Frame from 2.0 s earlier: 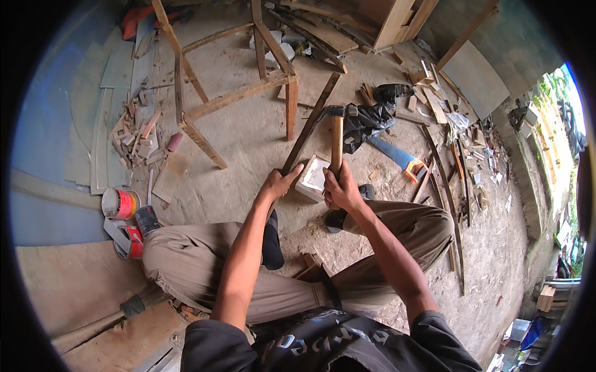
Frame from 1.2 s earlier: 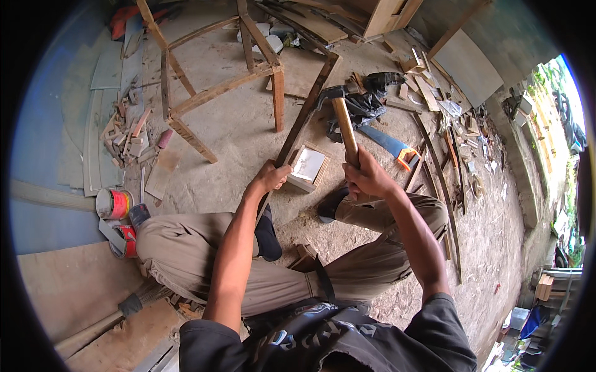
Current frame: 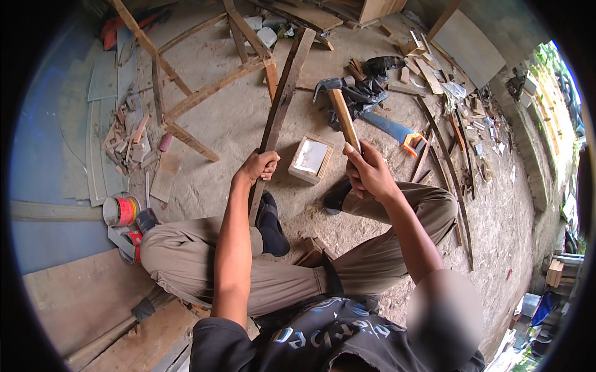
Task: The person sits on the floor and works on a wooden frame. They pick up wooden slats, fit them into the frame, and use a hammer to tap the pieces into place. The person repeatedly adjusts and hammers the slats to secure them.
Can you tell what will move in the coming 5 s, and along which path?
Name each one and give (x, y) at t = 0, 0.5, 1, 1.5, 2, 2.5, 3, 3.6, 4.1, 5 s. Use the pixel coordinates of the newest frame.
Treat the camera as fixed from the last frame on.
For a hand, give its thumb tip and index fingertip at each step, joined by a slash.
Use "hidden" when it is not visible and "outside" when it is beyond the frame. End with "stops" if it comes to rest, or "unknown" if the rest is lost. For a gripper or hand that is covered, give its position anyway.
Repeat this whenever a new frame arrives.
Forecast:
claw hammer with wooden handle: (345, 121) (348, 134) (355, 130) (328, 130) (314, 134) (341, 145) (344, 151) (325, 164) (333, 167) (316, 166)
long wooden slat: (276, 121) (264, 123) (278, 133) (287, 136) (279, 140) (275, 144) (288, 159) (290, 176) (294, 174) (295, 176)
left hand: (278, 155)/(267, 165) (270, 153)/(262, 165) (285, 151)/(273, 157) (285, 155)/(277, 156) (279, 159)/(272, 158) (278, 158)/(270, 161) (288, 176)/(279, 179) (289, 188)/(280, 187) (286, 188)/(281, 187) (283, 192)/(282, 193)
right hand: (348, 146)/(348, 156) (348, 149)/(347, 160) (350, 155)/(349, 159) (322, 161)/(326, 161) (311, 165)/(316, 167) (340, 171)/(346, 182) (337, 167)/(340, 173) (330, 179)/(336, 185) (333, 181)/(339, 181) (323, 176)/(331, 177)

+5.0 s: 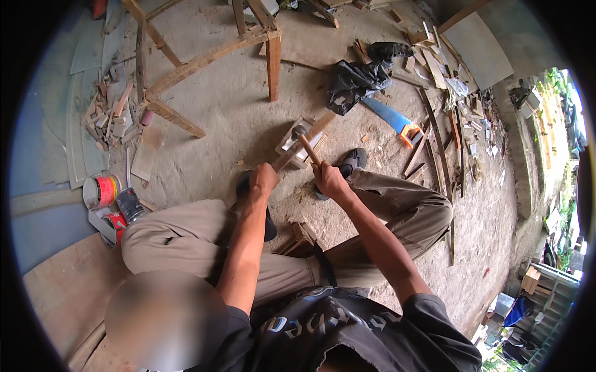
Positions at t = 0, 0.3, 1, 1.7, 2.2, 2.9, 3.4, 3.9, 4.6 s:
claw hammer with wooden handle: (309, 151) (325, 127) (323, 146) (337, 122) (340, 128) (341, 130) (346, 125) (341, 130) (352, 147)
long wooden slat: (284, 158) (277, 161) (282, 148) (280, 122) (277, 122) (275, 107) (197, 70) (208, 108) (211, 124)
left hand: (271, 175)/(269, 174) (268, 174)/(266, 174) (272, 171)/(269, 172) (273, 162)/(269, 160) (269, 154)/(274, 159) (255, 116)/(273, 145) (173, 84)/(228, 82) (167, 88)/(202, 82) (143, 107)/(170, 94)
right hand: (316, 163)/(324, 164) (320, 149)/(328, 152) (330, 159)/(331, 167) (334, 148)/(338, 146) (337, 146)/(336, 149) (338, 146)/(335, 151) (343, 146)/(338, 151) (340, 146)/(339, 150) (348, 154)/(349, 161)

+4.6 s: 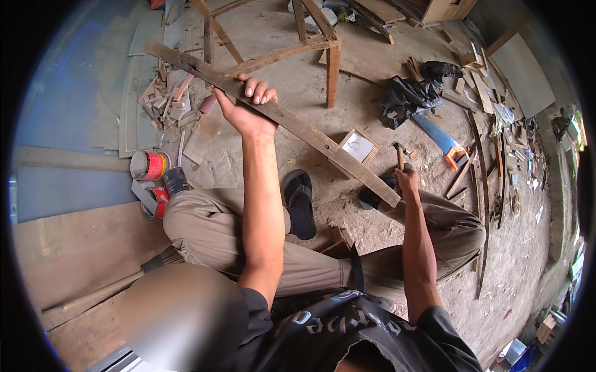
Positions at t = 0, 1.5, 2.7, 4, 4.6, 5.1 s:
claw hammer with wooden handle: (401, 162) (436, 143) (351, 149) (345, 154) (320, 240) (374, 172)
long wooden slat: (275, 113) (249, 93) (314, 134) (313, 141) (304, 143) (305, 159)
left hand: (213, 87)/(241, 80) (245, 70)/(247, 71) (285, 70)/(314, 92) (285, 77)/(308, 90) (281, 81)/(301, 100) (264, 72)/(290, 89)
right hand: (397, 168)/(396, 175) (423, 151)/(424, 151) (362, 187)/(364, 178) (357, 189)/(365, 184) (342, 255)/(344, 249) (380, 201)/(382, 206)

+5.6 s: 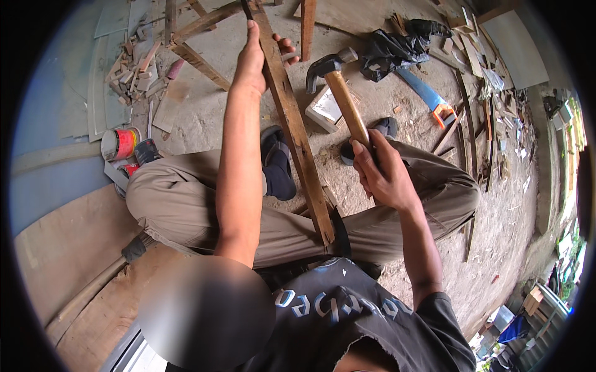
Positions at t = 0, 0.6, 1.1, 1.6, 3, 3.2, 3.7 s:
claw hammer with wooden handle: (348, 110) (333, 98) (331, 109) (340, 116) (337, 111) (337, 107) (337, 113)
long wooden slat: (288, 110) (294, 104) (292, 105) (297, 110) (299, 101) (299, 103) (299, 106)
left hand: (251, 22)/(278, 40) (258, 17)/(290, 40) (264, 20)/(291, 46) (276, 19)/(297, 50) (261, 14)/(297, 38) (261, 15)/(296, 31) (261, 19)/(296, 39)
right hand: (356, 148)/(361, 154) (351, 140)/(356, 128) (344, 154)/(357, 143) (353, 165)/(361, 147) (344, 157)/(356, 157) (351, 155)/(363, 144) (344, 162)/(349, 151)

